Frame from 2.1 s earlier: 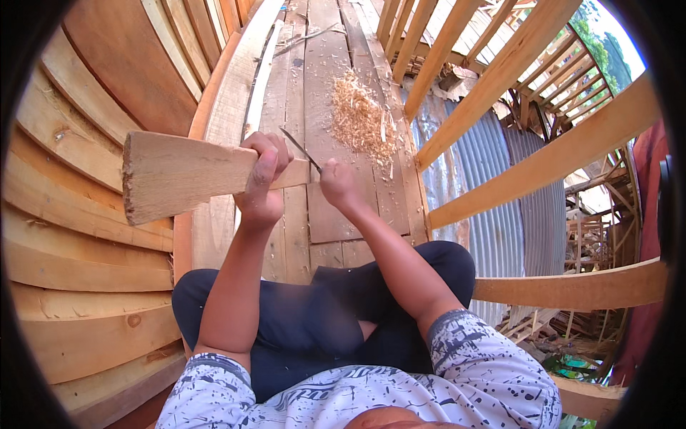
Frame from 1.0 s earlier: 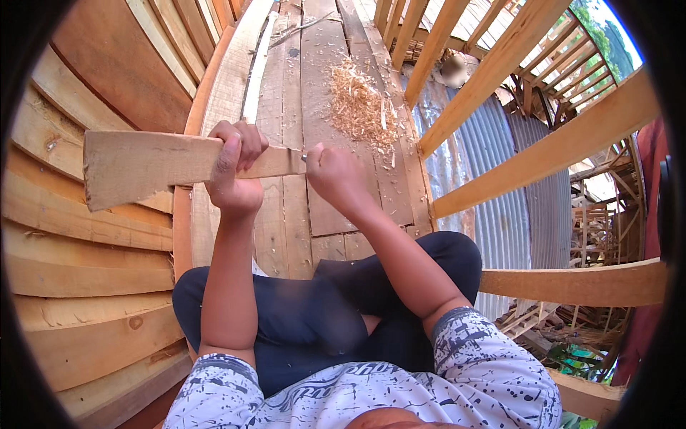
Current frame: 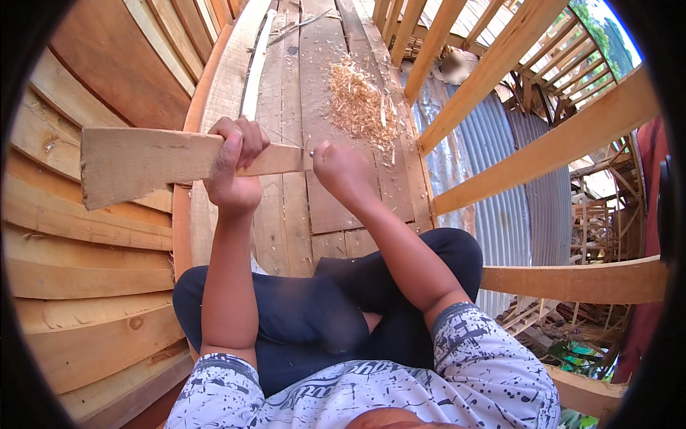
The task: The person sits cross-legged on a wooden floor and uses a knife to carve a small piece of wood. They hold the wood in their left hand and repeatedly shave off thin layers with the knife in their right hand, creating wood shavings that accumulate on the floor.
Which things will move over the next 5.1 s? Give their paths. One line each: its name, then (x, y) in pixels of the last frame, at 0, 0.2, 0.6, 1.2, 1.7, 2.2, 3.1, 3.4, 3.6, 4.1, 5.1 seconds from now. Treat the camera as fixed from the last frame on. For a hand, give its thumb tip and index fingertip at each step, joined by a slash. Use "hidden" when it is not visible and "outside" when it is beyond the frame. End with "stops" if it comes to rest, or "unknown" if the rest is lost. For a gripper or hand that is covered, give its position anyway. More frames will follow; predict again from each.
tapered flat piece of wood: (198, 158) (207, 153) (192, 157) (194, 151) (202, 149) (203, 152) (210, 150) (205, 150) (216, 152) (216, 154) (198, 160)
small carving knife: (311, 152) (316, 152) (313, 153) (311, 158) (313, 155) (319, 157) (325, 161) (324, 159) (342, 164) (325, 162) (322, 161)
left hand: (241, 138)/(239, 158) (241, 135)/(239, 154) (218, 136)/(220, 157) (226, 133)/(225, 152) (236, 133)/(235, 152) (238, 134)/(237, 153) (254, 138)/(253, 158) (248, 136)/(246, 157) (258, 143)/(254, 162) (256, 138)/(252, 158) (228, 142)/(226, 160)
right hand: (325, 148)/(329, 163) (329, 146)/(332, 163) (329, 144)/(336, 161) (316, 157)/(324, 170) (318, 158)/(326, 167) (322, 163)/(330, 168) (326, 164)/(331, 170) (326, 165)/(334, 168) (343, 168)/(354, 171) (324, 163)/(326, 167) (327, 166)/(335, 175)

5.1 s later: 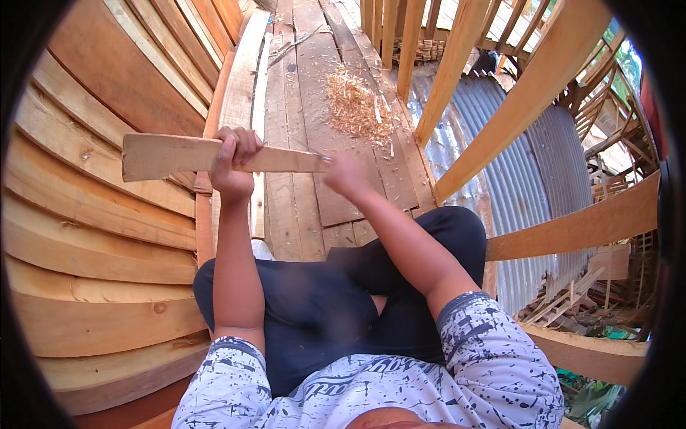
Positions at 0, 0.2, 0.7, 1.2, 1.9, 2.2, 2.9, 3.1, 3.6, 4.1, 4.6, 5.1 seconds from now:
small carving knife: (324, 159) (337, 157) (319, 156) (315, 155) (322, 155) (309, 149) (338, 148) (319, 142) (325, 154) (317, 152) (328, 132) (305, 153)
left hand: (231, 138)/(232, 154) (240, 140)/(239, 156) (235, 130)/(238, 150) (227, 133)/(229, 153) (226, 133)/(228, 153) (236, 130)/(238, 149) (239, 130)/(240, 150) (237, 127)/(238, 146) (231, 129)/(233, 144) (236, 130)/(236, 143) (232, 130)/(232, 145) (221, 127)/(224, 147)
right hand: (328, 162)/(338, 170) (336, 154)/(344, 163) (316, 156)/(322, 167) (322, 163)/(328, 168) (327, 164)/(331, 166) (319, 153)/(323, 158) (340, 156)/(346, 161) (326, 142)/(330, 150) (329, 152)/(333, 169) (318, 149)/(338, 165) (327, 134)/(338, 153) (316, 155)/(325, 167)

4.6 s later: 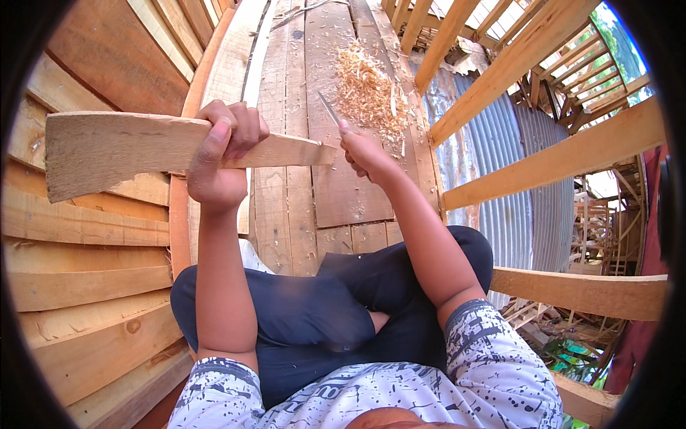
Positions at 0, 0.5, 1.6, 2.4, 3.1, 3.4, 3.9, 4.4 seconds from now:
tapered flat piece of wood: (189, 144) (179, 144) (196, 153) (202, 151) (194, 140) (205, 150) (217, 154) (227, 159)
small carving knife: (339, 122) (307, 142) (313, 144) (327, 141) (321, 142) (325, 135) (363, 144) (330, 150)
left hand: (225, 123)/(223, 144) (208, 117)/(211, 143) (233, 125)/(234, 148) (239, 126)/(238, 147) (224, 109)/(225, 139) (245, 124)/(245, 147) (257, 128)/(252, 152) (270, 138)/(261, 158)
right hand: (338, 124)/(347, 149) (321, 148)/(328, 161) (330, 139)/(334, 160) (342, 136)/(349, 153) (336, 140)/(344, 156) (342, 134)/(343, 150) (367, 143)/(369, 151) (334, 151)/(334, 156)

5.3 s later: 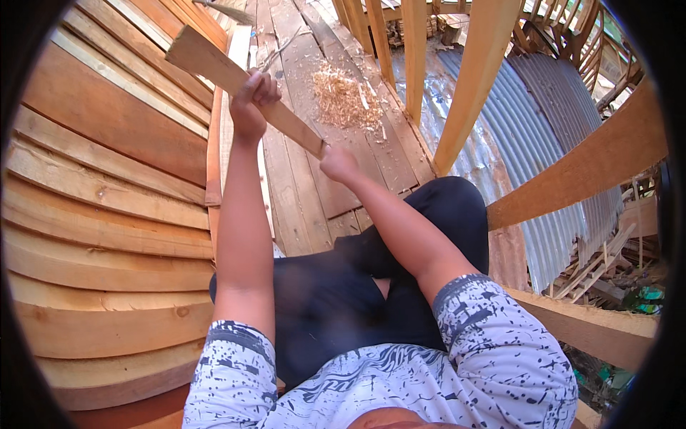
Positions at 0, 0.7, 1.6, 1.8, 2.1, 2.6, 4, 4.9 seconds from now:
tapered flat piece of wood: (238, 84) (252, 78) (246, 84) (252, 82) (244, 89) (229, 107) (212, 153) (201, 186)
small carving knife: (325, 145) (329, 139) (323, 143) (331, 147) (326, 143) (311, 141) (327, 149) (319, 144)
left hand: (258, 73)/(253, 89) (268, 65)/(262, 83) (264, 75)/(260, 94) (268, 72)/(264, 90) (261, 75)/(257, 89) (244, 90)/(243, 104) (227, 131)/(230, 148) (207, 169)/(214, 182)
right hand: (327, 152)/(325, 149) (331, 146)/(332, 148) (326, 148)/(329, 156) (337, 152)/(344, 158) (327, 141)/(330, 145) (321, 154)/(318, 152) (331, 156)/(337, 158) (319, 148)/(326, 153)

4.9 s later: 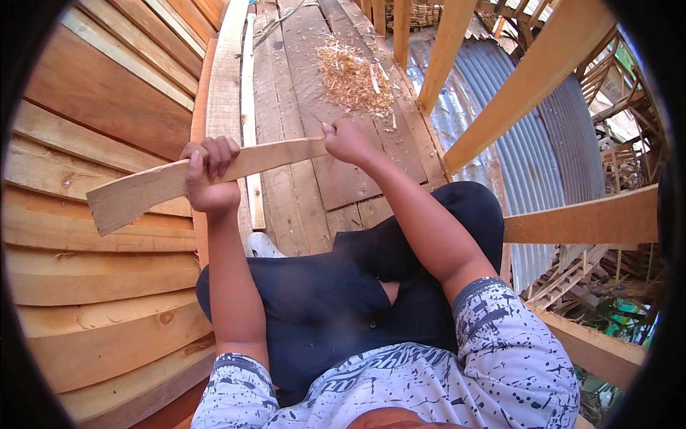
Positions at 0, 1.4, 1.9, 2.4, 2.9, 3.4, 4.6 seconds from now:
tapered flat piece of wood: (187, 177) (174, 169) (173, 166) (166, 167) (150, 175) (148, 174) (138, 180)
small carving knife: (324, 125) (301, 139) (313, 137) (316, 119) (342, 137) (374, 120) (376, 157)
left hand: (195, 154)/(203, 170) (179, 149)/(189, 165) (181, 145)/(189, 164) (172, 148)/(182, 166) (139, 162)/(150, 178) (136, 160)/(148, 177) (133, 164)/(144, 179)
right hand: (325, 131)/(330, 137) (304, 144)/(316, 151) (322, 142)/(333, 148) (320, 122)/(335, 133) (350, 135)/(353, 132) (386, 128)/(383, 119) (384, 156)/(379, 148)

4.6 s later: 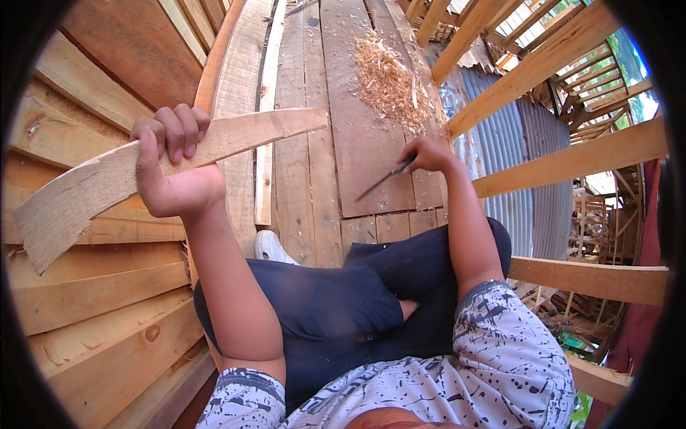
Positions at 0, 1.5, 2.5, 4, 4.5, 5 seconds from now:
tapered flat piece of wood: (150, 161) (155, 156) (150, 160) (145, 165) (212, 142) (215, 141)
small carving knife: (397, 169) (357, 184) (353, 150) (395, 116) (331, 128) (322, 128)
left hand: (148, 132)/(158, 157) (147, 126)/(156, 153) (134, 135)/(147, 162) (134, 138)/(147, 163) (242, 113)/(241, 138) (244, 120)/(240, 139)
right hand: (406, 171)/(401, 161) (366, 184)/(357, 176) (363, 163)/(357, 153) (394, 117)/(400, 119) (343, 136)/(345, 151) (334, 134)/(336, 146)

